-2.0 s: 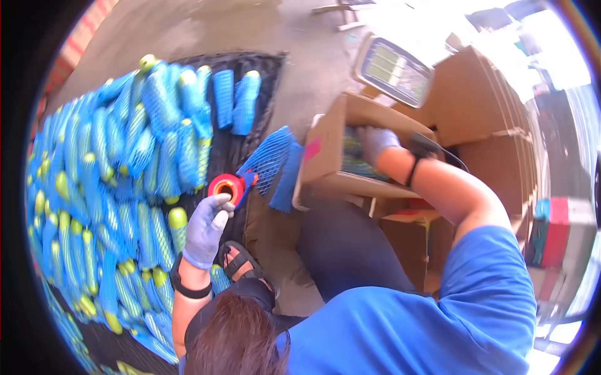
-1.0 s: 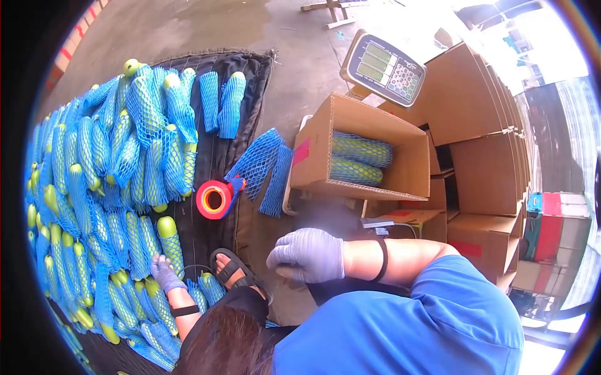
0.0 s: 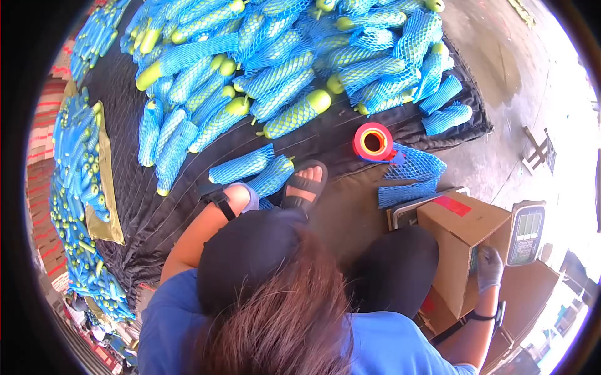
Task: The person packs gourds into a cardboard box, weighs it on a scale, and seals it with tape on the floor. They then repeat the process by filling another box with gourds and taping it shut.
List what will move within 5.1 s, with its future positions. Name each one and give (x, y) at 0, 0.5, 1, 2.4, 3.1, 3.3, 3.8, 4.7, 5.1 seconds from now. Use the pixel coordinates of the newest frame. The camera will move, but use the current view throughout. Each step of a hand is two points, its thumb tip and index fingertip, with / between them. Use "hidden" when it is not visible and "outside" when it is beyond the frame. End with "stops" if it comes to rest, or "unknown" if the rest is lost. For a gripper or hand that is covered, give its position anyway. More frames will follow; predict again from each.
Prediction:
gourd fully covered in blue net: (241, 164) (247, 164) (249, 162) (289, 51) (294, 65) stops
gourd in blue net: hidden hidden (487, 272) hidden (499, 254) (469, 241) (483, 258) (493, 280) (470, 262)
thick gourd in blue net: hidden hidden hidden hidden hidden hidden (288, 19) (449, 189) (356, 178)
left hand: (286, 178)/(287, 169) (237, 180)/(234, 169) (240, 175)/(239, 155) (279, 76)/(268, 48) (290, 5)/outside (295, 8)/outside (300, 33)/(286, 17) (450, 206)/(448, 190) (342, 193)/(350, 166)
right hand: (483, 251)/(484, 248) (466, 242)/(477, 227) (483, 280)/(492, 260) (385, 171)/(380, 156) (478, 288)/(482, 282) (457, 266)/(467, 254) (478, 270)/(484, 257) (502, 294)/(490, 267) (463, 265)/(471, 248)

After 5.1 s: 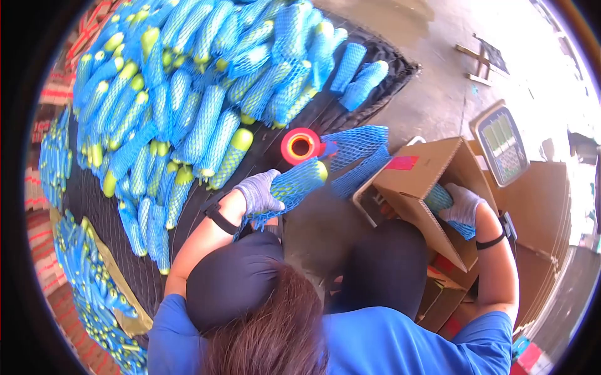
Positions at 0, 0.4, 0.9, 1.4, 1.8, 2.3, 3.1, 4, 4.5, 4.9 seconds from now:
thick gourd in blue net: (289, 189) (229, 188) (322, 133) (474, 195) (456, 209) (462, 219) (460, 213) (333, 93) hidden hidden
long stemmed gourd in loose blue net: hidden hidden hidden hidden hidden hidden (190, 40) (194, 42) (177, 40) (170, 51)
left hand: (281, 209)/(280, 182) (228, 204)/(217, 182) (305, 198)/(344, 136) (247, 115)/(245, 108) (200, 61)/(178, 64) (202, 52)/(185, 58) (185, 66)/(188, 68) (202, 56)/(188, 52) (187, 49)/(177, 43) (175, 57)/(169, 51)
right hand: (442, 215)/(445, 194) (430, 215)/(431, 194) (313, 245)/(335, 142) (476, 226)/(487, 201) (467, 238)/(473, 219) (472, 252)/(480, 231) (463, 245)/(469, 222) (321, 103)/(331, 105) (243, 46)/(260, 25) (210, 43)/(237, 25)

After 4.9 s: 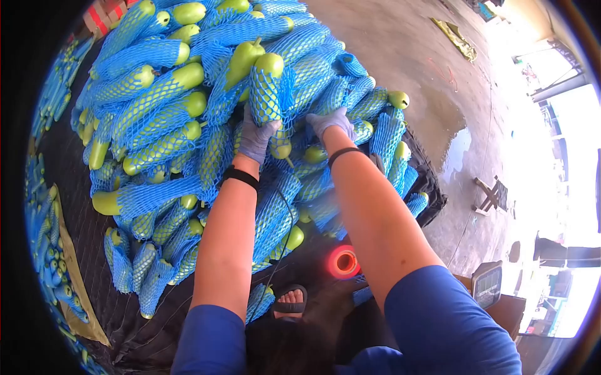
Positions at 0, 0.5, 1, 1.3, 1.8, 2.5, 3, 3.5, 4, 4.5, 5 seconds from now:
long stemmed gourd in loose blue net: (269, 101) (363, 144) (452, 275) (455, 300) (494, 336) (447, 343) (441, 342) (449, 346) (461, 352) (448, 343) (443, 331)
slim gourd in blue net: (329, 101) (376, 104) (463, 238) (463, 329) (417, 298) (417, 298) (417, 298) (417, 298) (417, 298) (417, 298) hidden
left hand: (279, 122)/(263, 94) (342, 158)/(339, 124) (438, 296)/(458, 235) (443, 308)/(441, 286) (481, 347)/(489, 316) (440, 341)/(447, 336) (433, 347)/(438, 332) (444, 346)/(456, 331) (454, 328)/(462, 318) (436, 329)/(438, 319) (436, 328)/(438, 315)
right hand: (312, 118)/(346, 114) (360, 167)/(353, 137) (489, 294)/(469, 255) (469, 353)/(478, 335) (444, 331)/(455, 318) (429, 368)/(439, 360) (434, 365)/(442, 361) (449, 369)/(455, 366) (455, 366)/(461, 364) (445, 345)/(452, 333) (436, 336)/(444, 326)

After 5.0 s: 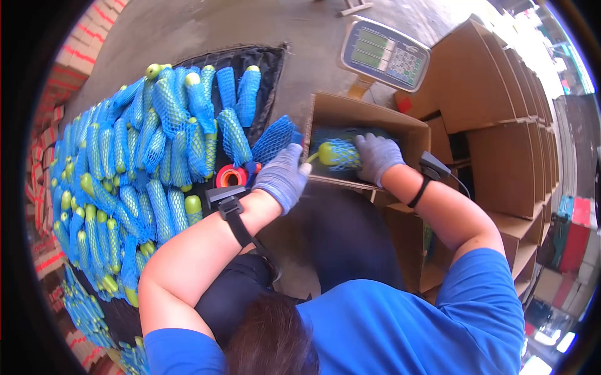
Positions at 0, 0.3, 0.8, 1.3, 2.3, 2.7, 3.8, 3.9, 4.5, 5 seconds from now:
slim gourd in blue net: hidden hidden hidden (381, 134) (208, 201) (217, 203) (205, 201) stops
gourd in blue net: hidden hidden hidden hidden (126, 230) (127, 207) (223, 182) (307, 144) (348, 135) (346, 132)
left hand: (306, 164)/(297, 149) (307, 170)/(299, 157) (308, 173)/(299, 163) (290, 207)/(282, 199) (184, 217)/(187, 217) (133, 202)/(117, 202) (206, 249)/(195, 162) (230, 210)/(224, 168) (266, 194)/(267, 173) (271, 187)/(272, 168)
right hand: (358, 165)/(361, 145) (352, 154)/(352, 138) (353, 152)/(342, 122) (356, 153)/(342, 129) (184, 216)/(190, 218) (208, 214)/(217, 196) (238, 208)/(228, 139) (303, 186)/(306, 133) (364, 154)/(371, 138) (361, 164)/(372, 156)

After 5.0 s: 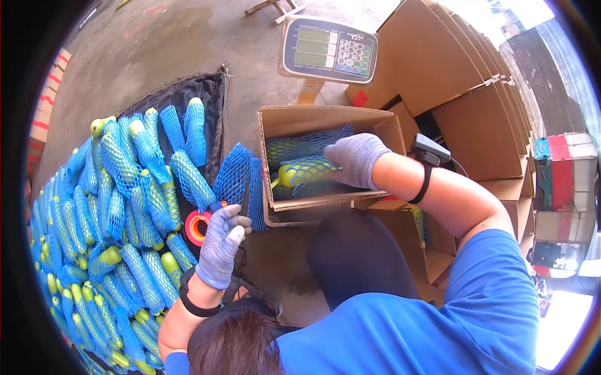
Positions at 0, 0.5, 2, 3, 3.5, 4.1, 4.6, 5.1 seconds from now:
open cardboard box: (331, 155) (331, 155) (335, 166) (332, 165) (299, 176) hidden hidden hidden
red and blue tape dispenser: (199, 227) (199, 227) (209, 224) (241, 151) (188, 162) hidden hidden hidden
long stemmed gourd in loose blue net: (317, 172) (304, 172) (327, 167) (327, 176) (296, 180) hidden hidden hidden
left hand: (240, 230)/(236, 208) (242, 231)/(243, 216) (211, 246)/(202, 236) (280, 164)/(237, 171) (221, 188)/(188, 184) unknown
right hand: (333, 176)/(342, 164) (320, 180)/(326, 168) (389, 146)/(394, 154) (385, 158)/(392, 163) (376, 182)/(380, 193) unknown

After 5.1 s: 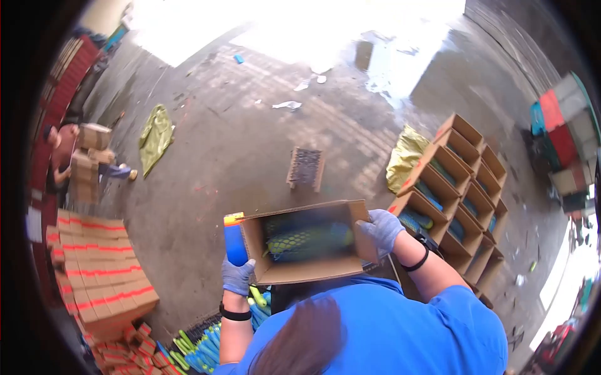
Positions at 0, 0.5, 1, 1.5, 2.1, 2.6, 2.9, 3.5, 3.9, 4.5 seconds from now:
open cardboard box: (308, 242) (342, 149) (371, 128) (374, 137) (379, 135) (379, 135) (379, 135) (379, 135) (379, 135) (360, 149)
red and blue tape dispenser: (235, 240) (300, 115) (357, 99) (375, 119) (383, 125) (397, 120) (395, 120) (396, 120) (389, 119) (391, 114)
long stemmed gourd in loose blue net: (308, 241) (336, 164) (361, 141) (366, 146) (372, 160) stops
gourd in blue net: (299, 224) (343, 152) (369, 137) (374, 147) (379, 158) (379, 158) (379, 158) (379, 158) (379, 158) hidden
left hand: (253, 261)/(243, 247) (295, 134)/(297, 126) (347, 107)/(349, 104) (366, 121)/(368, 119) (384, 127)/(383, 127) (399, 120)/(401, 121) (398, 121)/(400, 123) (400, 120)/(401, 122) (390, 118)/(392, 121) (395, 115)/(399, 117)
right hand: (357, 223)/(360, 224) (375, 177)/(375, 187) (378, 159)/(376, 172) (372, 166)/(368, 174) (366, 169)/(364, 178) (325, 154)/(327, 156) (333, 158)/(336, 162) (334, 152)/(338, 157) (333, 150)/(336, 153) (341, 144)/(347, 145)

